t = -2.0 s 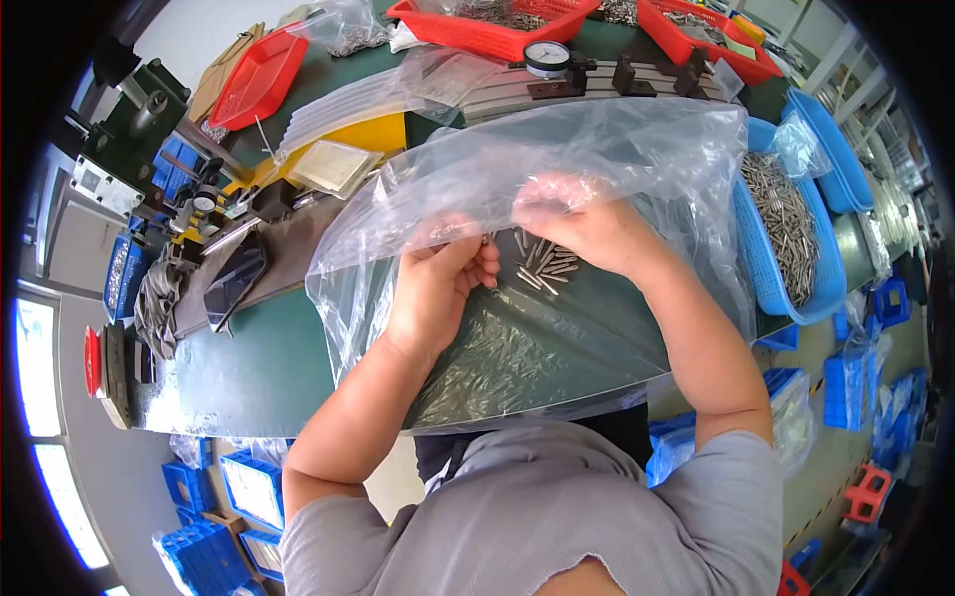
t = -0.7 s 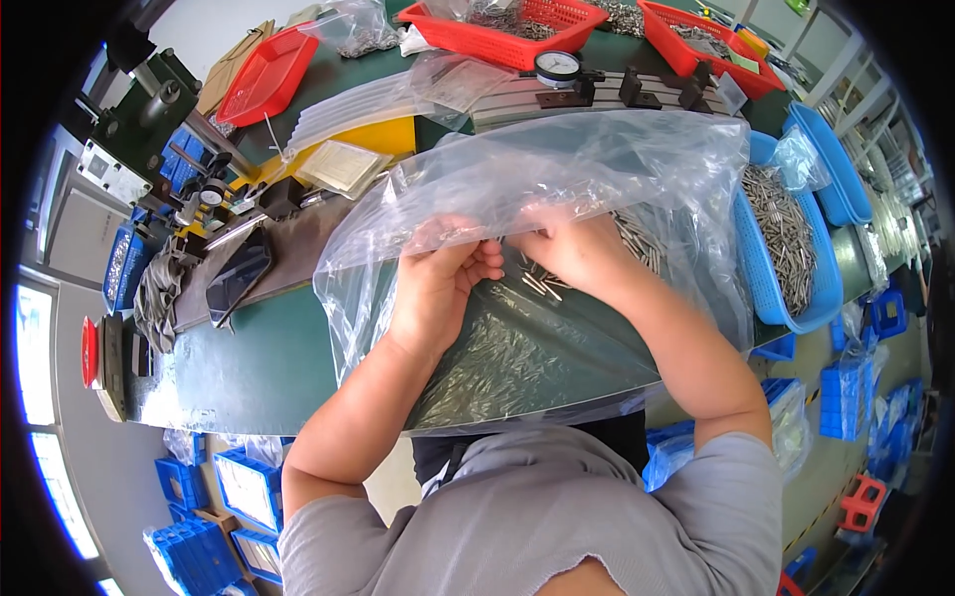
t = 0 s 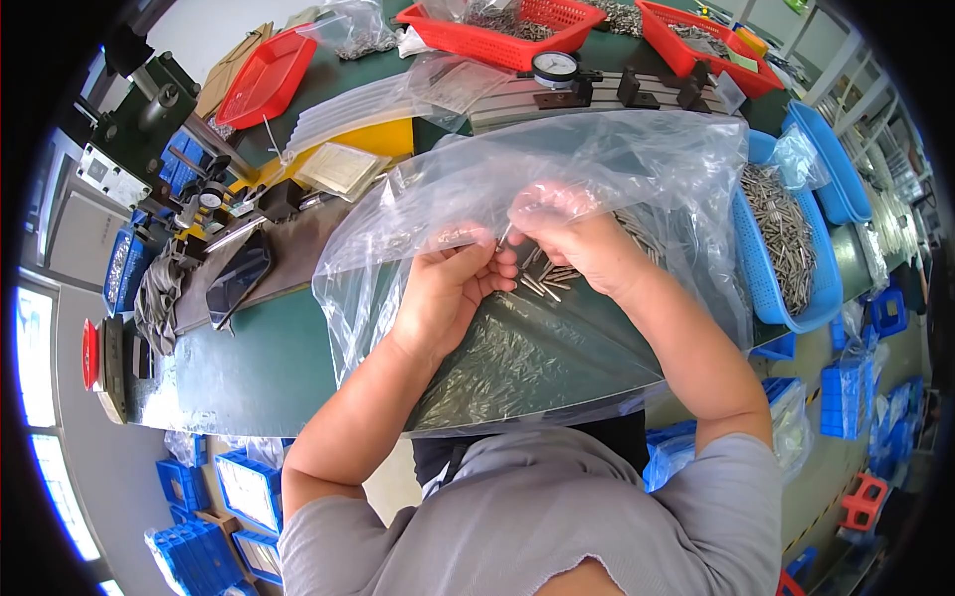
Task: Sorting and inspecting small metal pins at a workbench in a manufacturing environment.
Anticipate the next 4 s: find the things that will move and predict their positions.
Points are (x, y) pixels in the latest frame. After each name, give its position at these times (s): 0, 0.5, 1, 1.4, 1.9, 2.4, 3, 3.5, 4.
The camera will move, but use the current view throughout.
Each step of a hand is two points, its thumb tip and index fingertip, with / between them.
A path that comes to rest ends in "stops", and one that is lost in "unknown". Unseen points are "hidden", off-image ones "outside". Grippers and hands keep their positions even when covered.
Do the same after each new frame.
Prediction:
bunch of small metal pins: (494, 249) (497, 248) (489, 247) (491, 224) (486, 238) (493, 236) (495, 229) (496, 235) (497, 241)
small metal pin: (506, 235) (501, 239) (525, 264) (533, 328) (523, 336) (791, 208) hidden hidden hidden
small metal pin: hidden hidden hidden hidden hidden hidden hidden (504, 272) (506, 233)
left hand: (488, 239)/(499, 237) (487, 235)/(501, 234) (480, 245)/(486, 252) (475, 220)/(488, 224) (469, 235)/(481, 236) (479, 233)/(490, 234) (478, 223)/(489, 224) (471, 227)/(475, 223) (485, 235)/(499, 236)
right hand: (519, 218)/(515, 217) (508, 239)/(506, 242) (543, 267)/(555, 258) (574, 305)/(581, 299) (532, 342)/(548, 329) (794, 213)/(792, 203) (549, 281)/(549, 269) (534, 283)/(526, 276) (526, 229)/(530, 221)

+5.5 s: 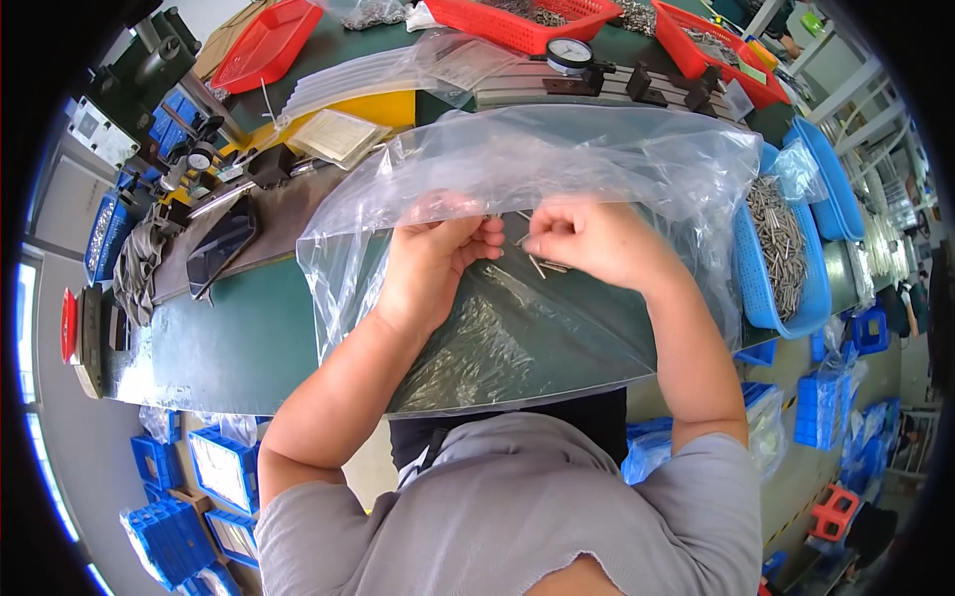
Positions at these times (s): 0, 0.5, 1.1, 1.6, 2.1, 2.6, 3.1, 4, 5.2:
small metal pin: (524, 240) (528, 211) (504, 219) (505, 217) hidden hidden hidden hidden hidden
small metal pin: hidden hidden hidden hidden hidden (491, 244) (518, 205) (539, 194) (503, 215)
left hand: (473, 211)/(481, 207) (483, 214)/(494, 214) (488, 215)/(502, 217) (487, 213)/(503, 216) (469, 203)/(476, 201) (462, 202)/(468, 197) (480, 209)/(491, 209) (477, 210)/(487, 209) (485, 215)/(501, 218)
right hand: (535, 248)/(548, 242) (547, 203)/(541, 197) (518, 218)/(515, 212) (516, 216)/(510, 211) (551, 167)/(535, 156) (507, 243)/(503, 226) (535, 193)/(533, 182) (546, 176)/(534, 172) (518, 214)/(514, 209)

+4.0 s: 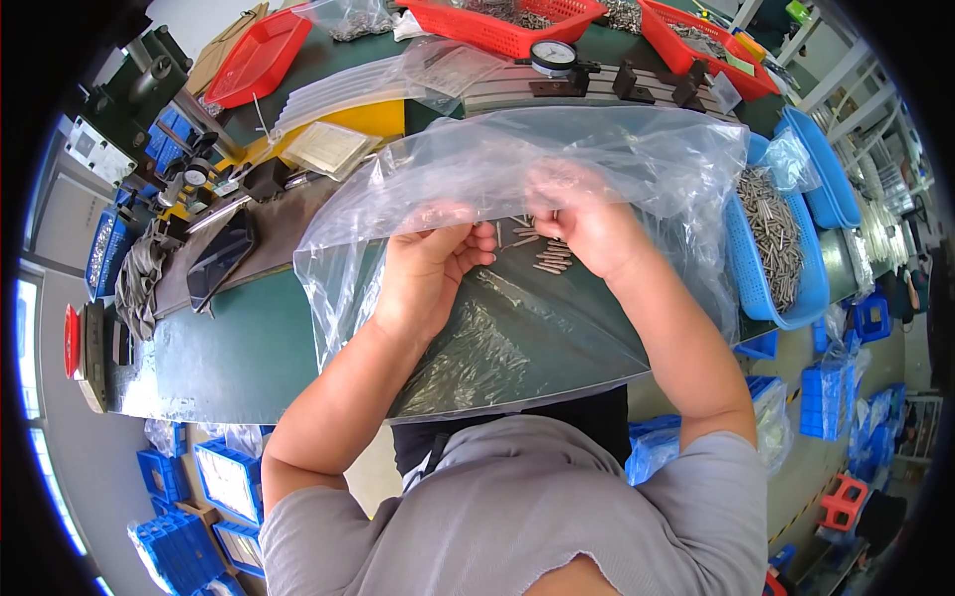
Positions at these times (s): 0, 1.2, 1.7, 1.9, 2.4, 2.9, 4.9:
small metal pin: (528, 197) (493, 220) hidden hidden hidden hidden hidden
right hand: (534, 179)/(523, 175) (507, 218)/(504, 213) (517, 202)/(512, 196) (557, 157)/(549, 156) (526, 233)/(529, 221) (518, 226)/(516, 216) (516, 195)/(512, 185)

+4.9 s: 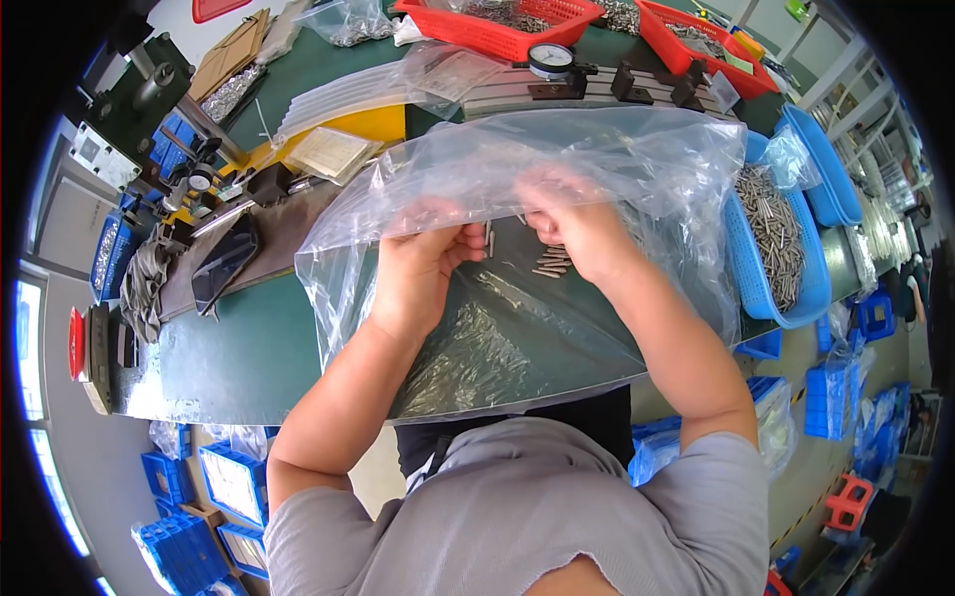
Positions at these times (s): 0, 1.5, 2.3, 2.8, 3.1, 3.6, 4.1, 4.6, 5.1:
small metal pin: hidden (496, 223) (488, 225) (492, 221) (477, 230) (647, 228) (787, 192) hidden hidden
left hand: (459, 214)/(469, 214) (475, 220)/(491, 223) (476, 219)/(487, 220) (475, 217)/(483, 217) (471, 227)/(478, 223) (471, 224)/(479, 229) (471, 215)/(483, 220) (473, 211)/(484, 214) (488, 216)/(489, 215)
right hand: (516, 198)/(511, 187) (515, 217)/(508, 196) (509, 219)/(496, 214) (502, 222)/(492, 221) (488, 236)/(490, 232) (667, 231)/(675, 223) (790, 203)/(791, 190) (554, 273)/(546, 258) (532, 269)/(529, 254)

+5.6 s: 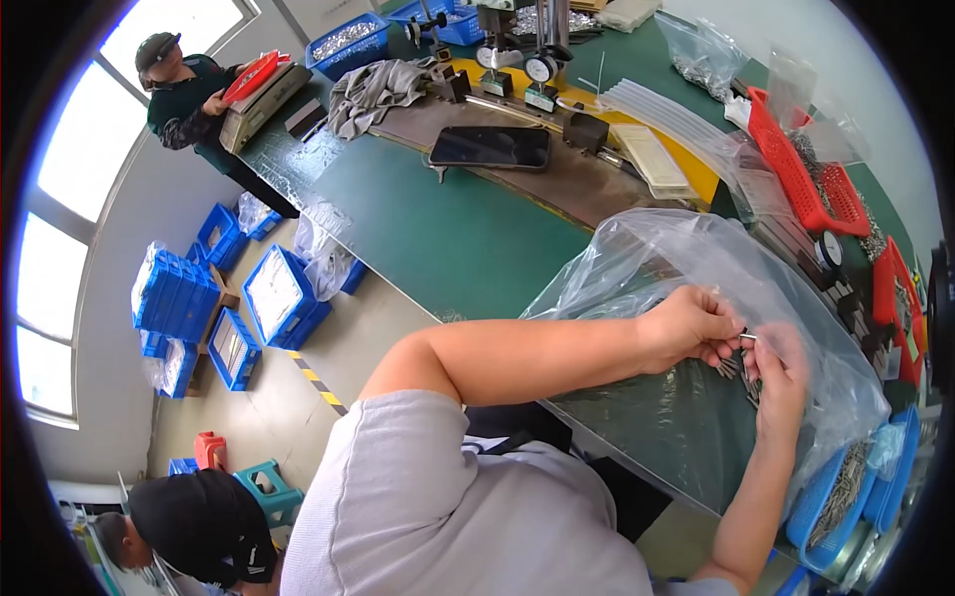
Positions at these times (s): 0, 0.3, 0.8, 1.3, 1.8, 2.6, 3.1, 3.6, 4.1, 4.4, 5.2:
small metal pin: hidden hidden hidden hidden hidden (708, 360) (719, 326) (722, 322) hidden hidden hidden
left hand: (740, 321)/(737, 330) (744, 332)/(742, 339) (747, 330)/(744, 342) (742, 319)/(741, 320) (744, 325)/(744, 325) (720, 313)/(724, 311) (706, 307)/(704, 311) (715, 319)/(706, 323) (717, 333)/(714, 326) (717, 306)/(718, 313) (706, 294)/(710, 304)
right hand: (758, 341)/(758, 332) (751, 346)/(751, 332) (753, 341)/(751, 334) (792, 335)/(775, 324) (729, 386)/(741, 380) (711, 378)/(721, 362) (721, 343)/(727, 338) (716, 343)/(719, 340) (716, 338)/(712, 350) (714, 327)/(710, 334) (732, 330)/(726, 322)

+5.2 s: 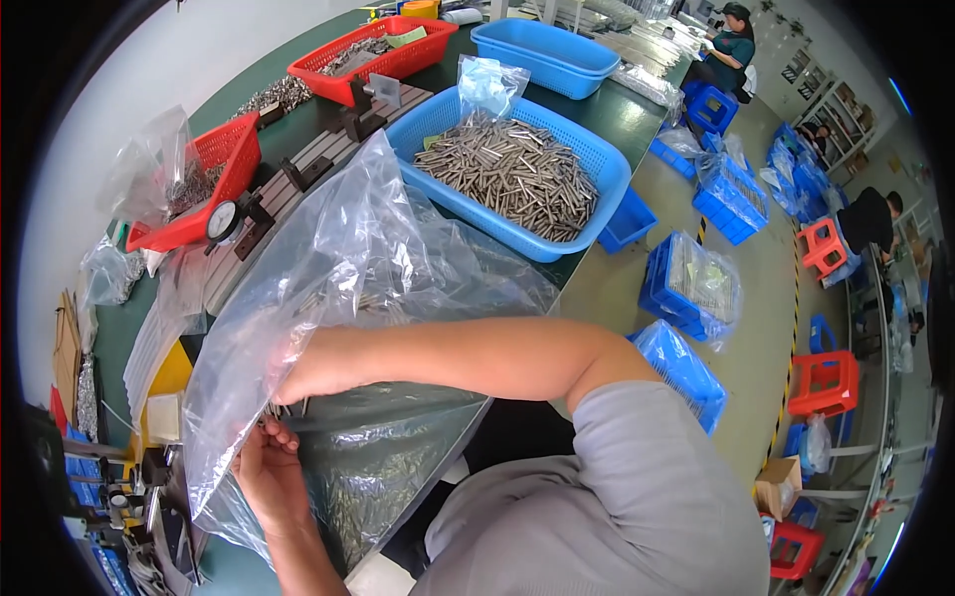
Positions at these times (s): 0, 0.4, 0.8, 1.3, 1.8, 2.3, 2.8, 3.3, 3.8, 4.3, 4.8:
bunch of small metal pins: hidden hidden hidden hidden hidden hidden hidden (256, 421) (270, 421) (279, 417) hidden
small metal pin: hidden hidden hidden hidden hidden hidden hidden hidden (305, 403) (281, 406) (282, 418)
left hand: (249, 424)/(259, 418) (248, 422)/(262, 423) (249, 421)/(264, 423) (248, 420)/(262, 423) (252, 419)/(260, 419) (258, 420)/(268, 417) (261, 431)/(269, 420) (246, 422)/(254, 416) (258, 419)/(262, 415) (269, 416)/(281, 409) (273, 416)/(287, 412)
right hand: (279, 395)/(278, 391) (321, 407)/(312, 393) (308, 414)/(303, 403) (311, 416)/(304, 405) (288, 399)/(288, 390) (287, 409)/(288, 398) (266, 433)/(279, 428) (275, 341)/(271, 355) (317, 390)/(308, 384) (289, 392)/(286, 382) (286, 425)/(298, 418)

